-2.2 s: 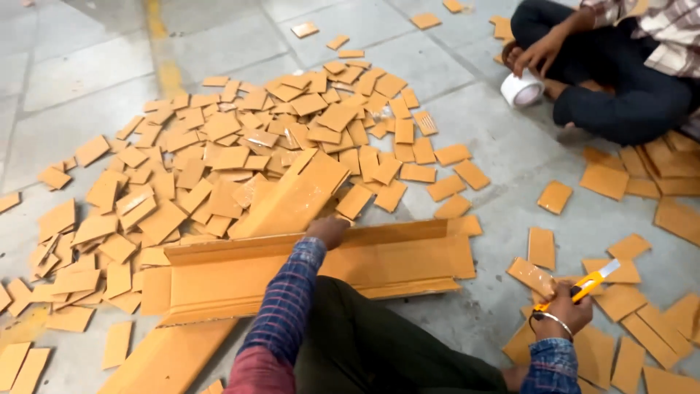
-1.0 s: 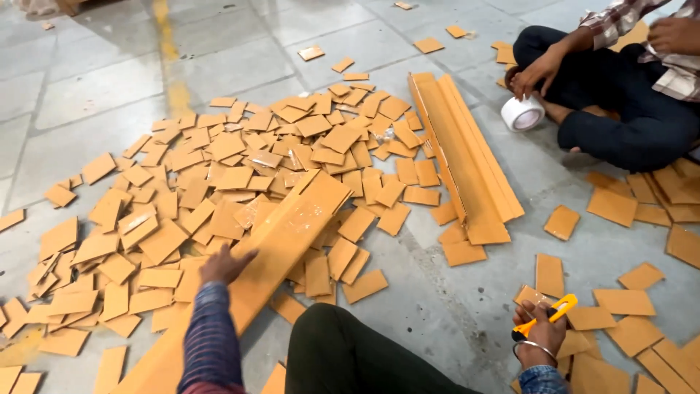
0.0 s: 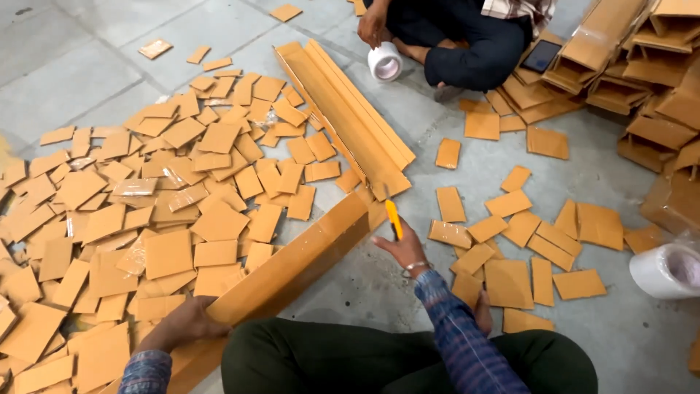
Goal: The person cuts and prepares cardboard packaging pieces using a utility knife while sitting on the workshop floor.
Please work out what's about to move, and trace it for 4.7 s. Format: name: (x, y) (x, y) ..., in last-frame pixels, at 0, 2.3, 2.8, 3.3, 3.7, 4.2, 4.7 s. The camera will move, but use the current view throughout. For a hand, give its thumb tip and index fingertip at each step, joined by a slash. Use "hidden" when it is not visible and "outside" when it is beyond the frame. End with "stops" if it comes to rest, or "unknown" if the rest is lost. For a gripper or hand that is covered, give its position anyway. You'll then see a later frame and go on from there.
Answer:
long folded cardboard channel: (257, 298) (210, 348) (213, 341) (333, 265) (299, 258) (294, 292) (265, 284)
yellow utility knife: (394, 219) hidden hidden (391, 211) (414, 184) (413, 207) (356, 235)
left hand: (230, 331)/(227, 313) (149, 374)/(142, 379) outside outside (22, 387)/(56, 347) (111, 371)/(135, 338) (122, 388)/(129, 389)

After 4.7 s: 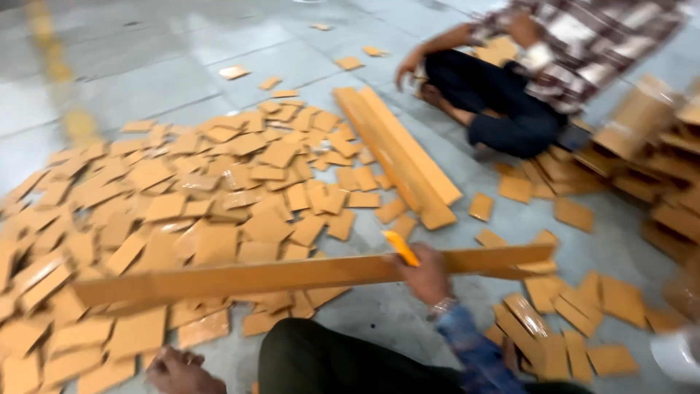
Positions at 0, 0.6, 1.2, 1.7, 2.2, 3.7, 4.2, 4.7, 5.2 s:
long folded cardboard channel: (323, 274) (297, 292) (268, 300) (254, 321) (258, 321) (257, 321) (257, 320) (254, 320) (252, 317)
yellow utility knife: (402, 250) (425, 274) (459, 293) (417, 297) (417, 303) (417, 304) (409, 297) (410, 301) (410, 305)
left hand: (165, 347)/(170, 350) (377, 306)/(365, 283) (400, 279)/(392, 270) (387, 295)/(380, 290) (393, 293)/(389, 286) (396, 290)/(390, 287) stops
right hand: (388, 259)/(399, 257) (411, 282)/(410, 281) (457, 308)/(458, 292) (418, 311)/(422, 296) (419, 317)/(422, 304) (418, 318)/(422, 303) (411, 311)/(414, 297) (412, 315)/(415, 301) (413, 320)/(414, 308)

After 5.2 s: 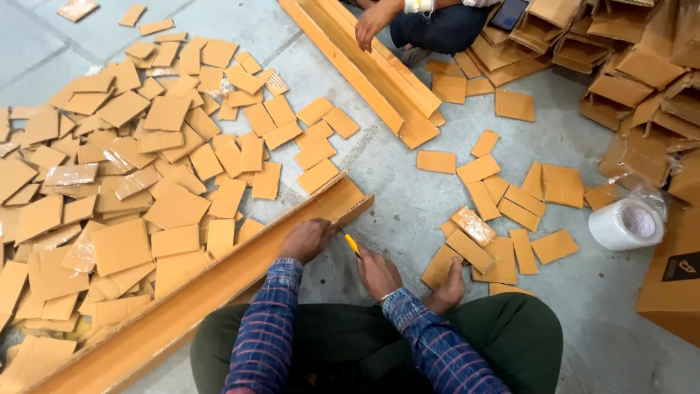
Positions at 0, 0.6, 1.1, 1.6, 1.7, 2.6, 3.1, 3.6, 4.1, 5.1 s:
long folded cardboard channel: (180, 306) (172, 304) (172, 304) (172, 304) (172, 304) (176, 312) (176, 320) stops
yellow utility knife: (352, 244) (348, 241) (376, 225) (385, 222) (382, 223) (379, 227) (336, 219) stops
small rectangular cardboard flap: hidden (355, 208) (350, 212) (390, 244) stops
left hand: (334, 229)/(329, 229) (333, 229)/(329, 227) (347, 237)/(331, 219) (344, 233)/(344, 228) (336, 225)/(335, 221) (306, 210)/(302, 203) (312, 211)/(307, 212) stops
right hand: (357, 259)/(358, 246) (353, 257)/(354, 239) (371, 236)/(378, 224) (378, 232)/(381, 225) (376, 232)/(381, 226) (379, 239)/(385, 224) (341, 233)/(343, 215) stops

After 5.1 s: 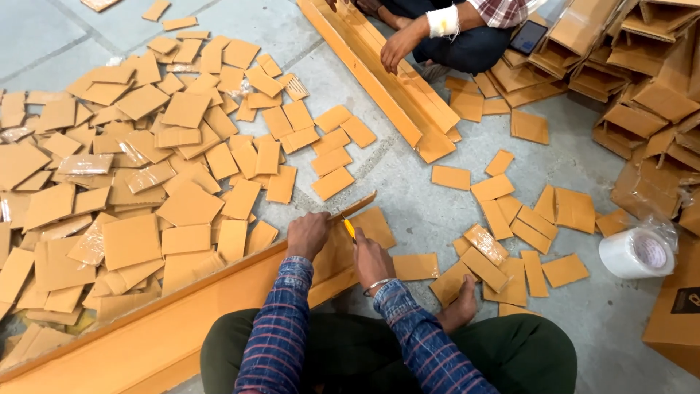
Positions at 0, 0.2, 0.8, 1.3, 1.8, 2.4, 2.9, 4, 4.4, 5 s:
long folded cardboard channel: (186, 323) (184, 320) (189, 321) (199, 319) (216, 312) (214, 319) (212, 321) (212, 319) (216, 318) (217, 312)
yellow utility knife: (350, 230) (348, 226) (362, 229) (396, 233) (405, 227) (377, 227) (373, 222) (367, 216) (374, 224) (394, 249)
left hand: (330, 223)/(328, 221) (324, 221)/(329, 218) (329, 220)/(326, 220) (329, 224)/(325, 223) (276, 196)/(276, 195) (330, 221)/(324, 220) (337, 225)/(328, 209) (352, 234)/(350, 215) (362, 242)/(352, 216) (363, 243)/(353, 217)
right hand: (354, 246)/(358, 229) (354, 241)/(356, 227) (366, 244)/(368, 226) (394, 241)/(399, 228) (401, 237)/(403, 227) (381, 238)/(377, 217) (379, 235)/(375, 216) (372, 226)/(366, 212) (383, 239)/(374, 222) (405, 267)/(397, 247)

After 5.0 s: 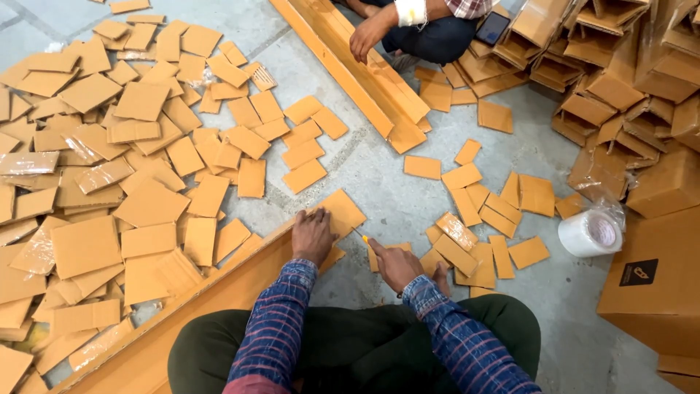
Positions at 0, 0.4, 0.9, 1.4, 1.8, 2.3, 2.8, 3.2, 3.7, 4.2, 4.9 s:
yellow utility knife: (369, 242) (370, 238) (342, 217) (341, 211) (362, 236) (359, 228) (341, 214) (350, 220) (367, 209) (340, 211) (476, 219)
narrow cardboard offcut: hidden hidden hidden hidden hidden hidden hidden hidden (350, 208) (339, 224) (448, 220)
left hand: (337, 237)/(326, 211) (337, 237)/(326, 211) (338, 236)/(326, 211) (325, 230)/(325, 212) (337, 237)/(326, 211) (336, 236)/(325, 211) (336, 234)/(325, 210) (334, 235)/(326, 211) (336, 237)/(326, 211) (334, 235)/(325, 211) (309, 224)/(300, 202)
right hand: (379, 259)/(371, 239) (379, 253)/(372, 232) (349, 231)/(345, 211) (350, 225)/(342, 208) (374, 253)/(364, 234) (366, 243)/(362, 221) (348, 228)/(343, 209) (358, 234)/(350, 217) (360, 219)/(367, 215) (345, 221)/(349, 209) (455, 210)/(470, 214)

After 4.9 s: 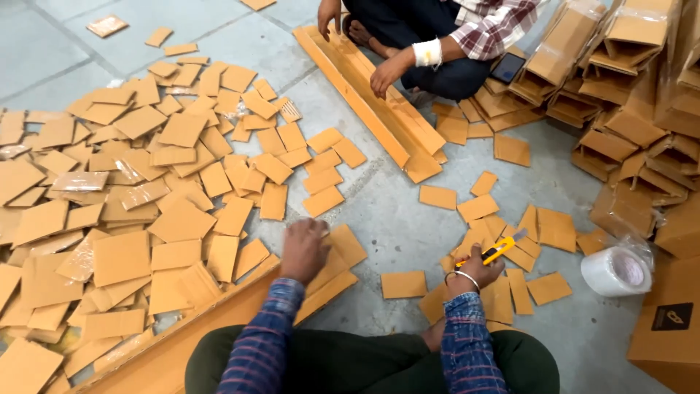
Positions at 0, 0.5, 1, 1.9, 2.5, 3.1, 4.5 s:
long folded cardboard channel: (202, 334) (169, 292) (70, 160) (182, 317) (193, 327) stops
yellow utility knife: (494, 252) (474, 250) (456, 241) (382, 247) (356, 253) (351, 253) (350, 250)
left hand: (329, 249)/(321, 228) (195, 206)/(201, 203) outside (295, 252)/(290, 233) (319, 246)/(322, 236) (323, 248)/(323, 237) (326, 247)/(328, 241)
right hand: (473, 242)/(488, 247) (459, 243)/(471, 246) (439, 239)/(451, 242) (383, 258)/(387, 245) (362, 270)/(362, 247) (357, 272)/(357, 250) (358, 275)/(355, 251)

